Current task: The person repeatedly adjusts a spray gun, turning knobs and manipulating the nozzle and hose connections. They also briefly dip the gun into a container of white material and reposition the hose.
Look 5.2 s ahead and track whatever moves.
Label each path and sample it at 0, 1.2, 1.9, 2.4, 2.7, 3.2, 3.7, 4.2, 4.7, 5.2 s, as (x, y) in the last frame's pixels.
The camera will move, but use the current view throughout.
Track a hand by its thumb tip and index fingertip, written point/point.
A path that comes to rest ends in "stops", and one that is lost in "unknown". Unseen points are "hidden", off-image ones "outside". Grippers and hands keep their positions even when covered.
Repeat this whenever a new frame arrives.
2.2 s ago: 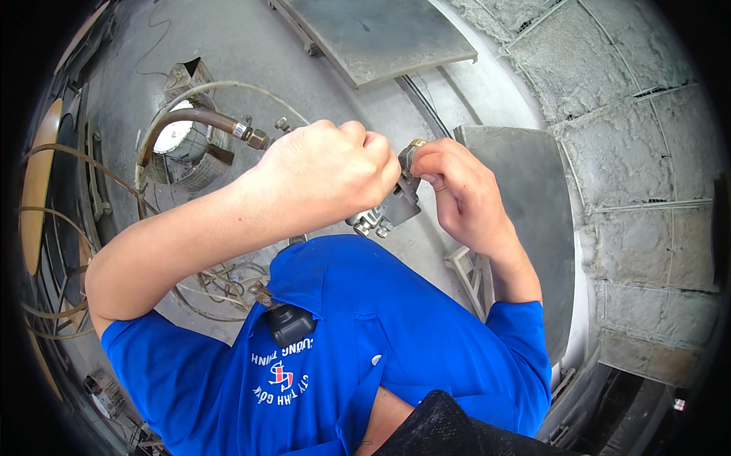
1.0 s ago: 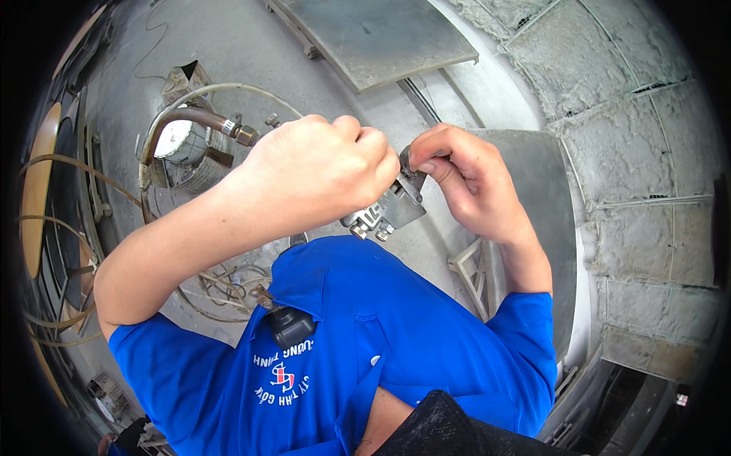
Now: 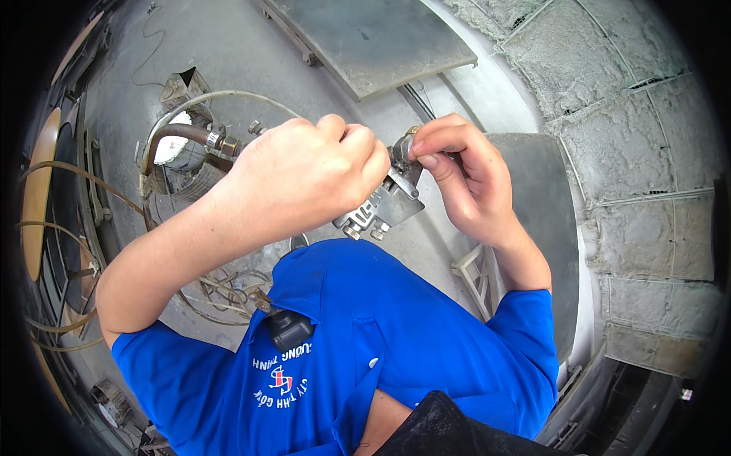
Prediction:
gray metal spray gun with hoses: (386, 198) (398, 208) (389, 206) (391, 209) (386, 206) (226, 51) (194, 38) (178, 17) outside (147, 86)
small thin metal blade: hidden (434, 164) (421, 163) (427, 164) (458, 122) (498, 69) (287, 37) hidden hidden hidden
left hand: (340, 172)/(345, 159) (353, 181)/(361, 164) (347, 177)/(353, 163) (346, 177)/(349, 166) (346, 179)/(352, 165) (289, 62)/(294, 49) (237, 50)/(238, 37) (218, 0)/(207, 15) outside (156, 72)/(167, 76)
right hand: (422, 155)/(417, 153) (438, 168)/(437, 165) (429, 165)/(425, 162) (430, 164)/(427, 164) (440, 158)/(437, 154) (492, 66)/(492, 58) (297, 47)/(281, 32) (311, 23)/(301, 13) (402, 54)/(399, 32) (270, 54)/(269, 54)

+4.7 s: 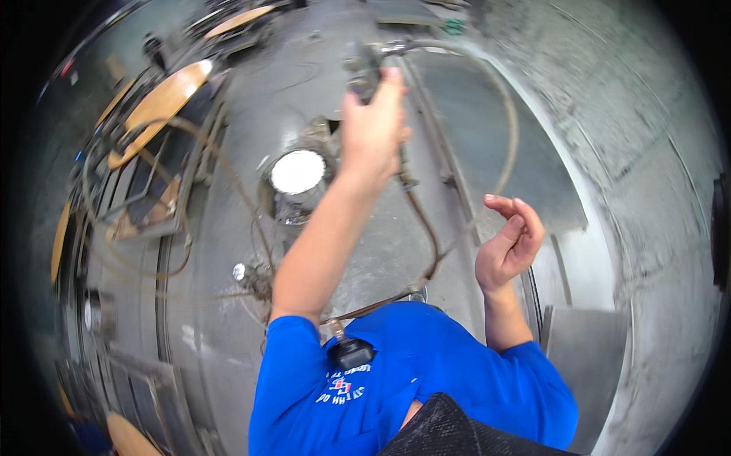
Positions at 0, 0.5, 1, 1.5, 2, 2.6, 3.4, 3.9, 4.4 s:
gray metal spray gun with hoses: (367, 71) (312, 128) (294, 184) (299, 93) (402, 70) (444, 96) (448, 100) stops
small thin metal blade: hidden hidden hidden hidden (503, 99) (464, 101) (457, 102) stops
left hand: (396, 70)/(397, 83) (325, 123)/(330, 130) (313, 201)/(311, 169) (318, 101)/(315, 108) (404, 93)/(391, 100) (434, 113)/(420, 122) (432, 122)/(420, 129) (433, 129)/(420, 136) (432, 131)/(419, 136)
right hand: (516, 212)/(520, 192) (419, 163)/(416, 160) (393, 179)/(392, 184) (376, 156)/(368, 154) (501, 99)/(495, 91) (474, 102)/(469, 96) (461, 102)/(460, 98) (462, 107)/(460, 102) (462, 106)/(458, 104)

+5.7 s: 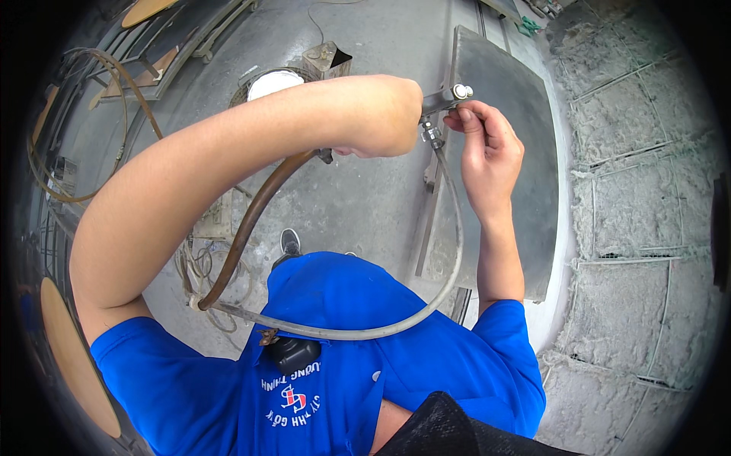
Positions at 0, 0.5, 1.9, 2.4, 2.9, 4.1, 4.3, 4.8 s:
gray metal spray gun with hoses: (437, 101) (433, 100) (430, 98) (432, 100) (440, 100) (270, 8) (230, 32) (286, 94)
left hand: (389, 132)/(372, 130) (382, 129)/(368, 127) (379, 126)/(367, 127) (376, 132)/(364, 127) (407, 124)/(394, 132) (265, 21)/(259, 19) (242, 40)/(226, 43) (295, 104)/(271, 103)
right hand: (464, 113)/(460, 106) (454, 111)/(450, 107) (458, 101)/(446, 100) (453, 113)/(448, 105) (463, 100)/(454, 96) outside/(366, 2) (359, 0)/(353, 6) outside

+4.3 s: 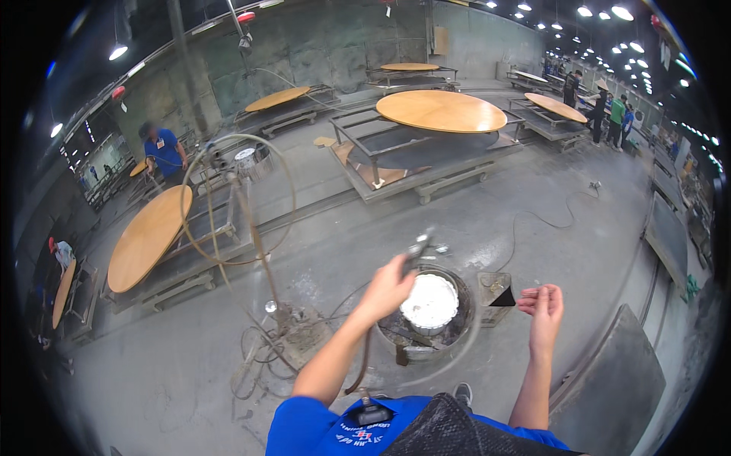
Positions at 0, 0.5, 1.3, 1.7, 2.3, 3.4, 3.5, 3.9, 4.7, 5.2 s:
gray metal spray gun with hoses: (416, 253) (422, 348) hidden hidden hidden (469, 376) (461, 361) (407, 354) (476, 298) (510, 284)
small thin metal blade: hidden hidden (501, 219) (493, 229) (506, 217) (520, 220) (522, 220) (526, 223) (514, 280) (545, 241)
left hand: (419, 273)/(409, 259) (420, 363)/(406, 345) unknown
right hand: (545, 285)/(537, 287) (539, 243)/(532, 247) (503, 216)/(498, 223) (496, 223)/(490, 230) (509, 211)/(505, 217) (523, 216)/(519, 218) (524, 217)/(521, 218) (525, 223)/(521, 224) (516, 277)/(512, 280) (548, 237)/(542, 236)

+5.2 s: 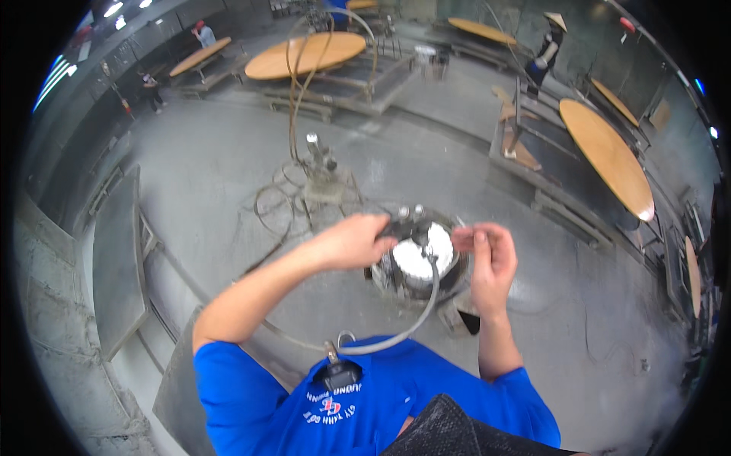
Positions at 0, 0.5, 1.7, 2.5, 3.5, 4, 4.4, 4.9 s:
gray metal spray gun with hoses: (404, 229) (426, 236) (417, 223) (417, 221) (409, 207) (403, 199) (396, 198) (397, 194)
small thin metal blade: (472, 231) (448, 238) (436, 233) (429, 236) (423, 222) (420, 213) (420, 213) (415, 210)
left hand: (393, 242)/(378, 234) (407, 250)/(393, 241) (399, 240)/(386, 238) (398, 241)/(389, 238) (384, 228)/(374, 227) (380, 220)/(369, 221) (376, 219)/(361, 221) (377, 217)/(362, 217)
right hand: (478, 231)/(474, 224) (458, 240)/(459, 231) (445, 234)/(444, 226) (439, 241)/(432, 234) (437, 221)/(432, 216) (431, 212)/(428, 209) (431, 210)/(429, 206) (427, 213)/(422, 208)

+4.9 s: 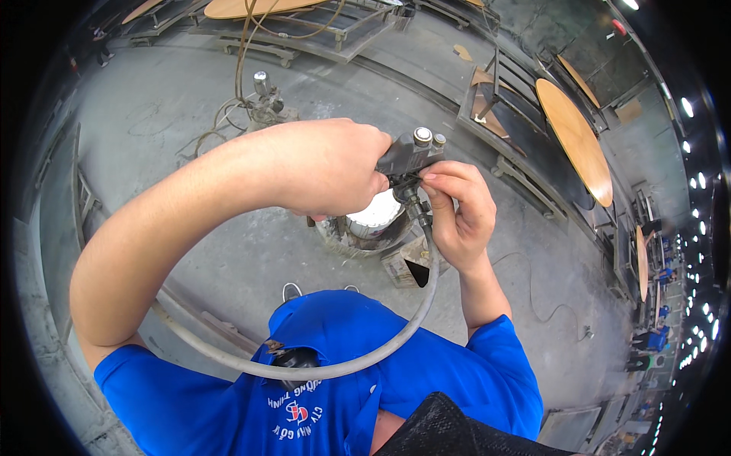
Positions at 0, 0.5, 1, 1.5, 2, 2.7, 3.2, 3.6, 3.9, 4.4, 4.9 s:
gray metal spray gun with hoses: (405, 158) (390, 163) (376, 157) (370, 132) (401, 145) (424, 202) (441, 223) (444, 229) (445, 232) (446, 232) (437, 214)
small thin metal blade: (419, 177) (417, 176) (395, 166) (412, 155) (428, 169) (458, 198) (476, 214) (468, 225) (467, 223) (469, 218) hidden
left hand: (379, 184)/(356, 182) (365, 183)/(340, 171) (355, 176)/(337, 162) (355, 148)/(344, 138) (396, 165)/(386, 161) (412, 224)/(422, 183) (414, 238)/(423, 199) (419, 243)/(427, 205) (421, 247)/(428, 210) (420, 248)/(430, 210) (418, 235)/(424, 196)
right hand: (431, 181)/(430, 176) (422, 181)/(427, 176) (398, 177)/(400, 168) (416, 160)/(420, 156) (450, 198)/(454, 194) (463, 212)/(478, 205) (472, 230)/(480, 226) (471, 237)/(475, 228) (474, 235)/(474, 226) (476, 232)/(475, 222) (468, 216)/(465, 211)

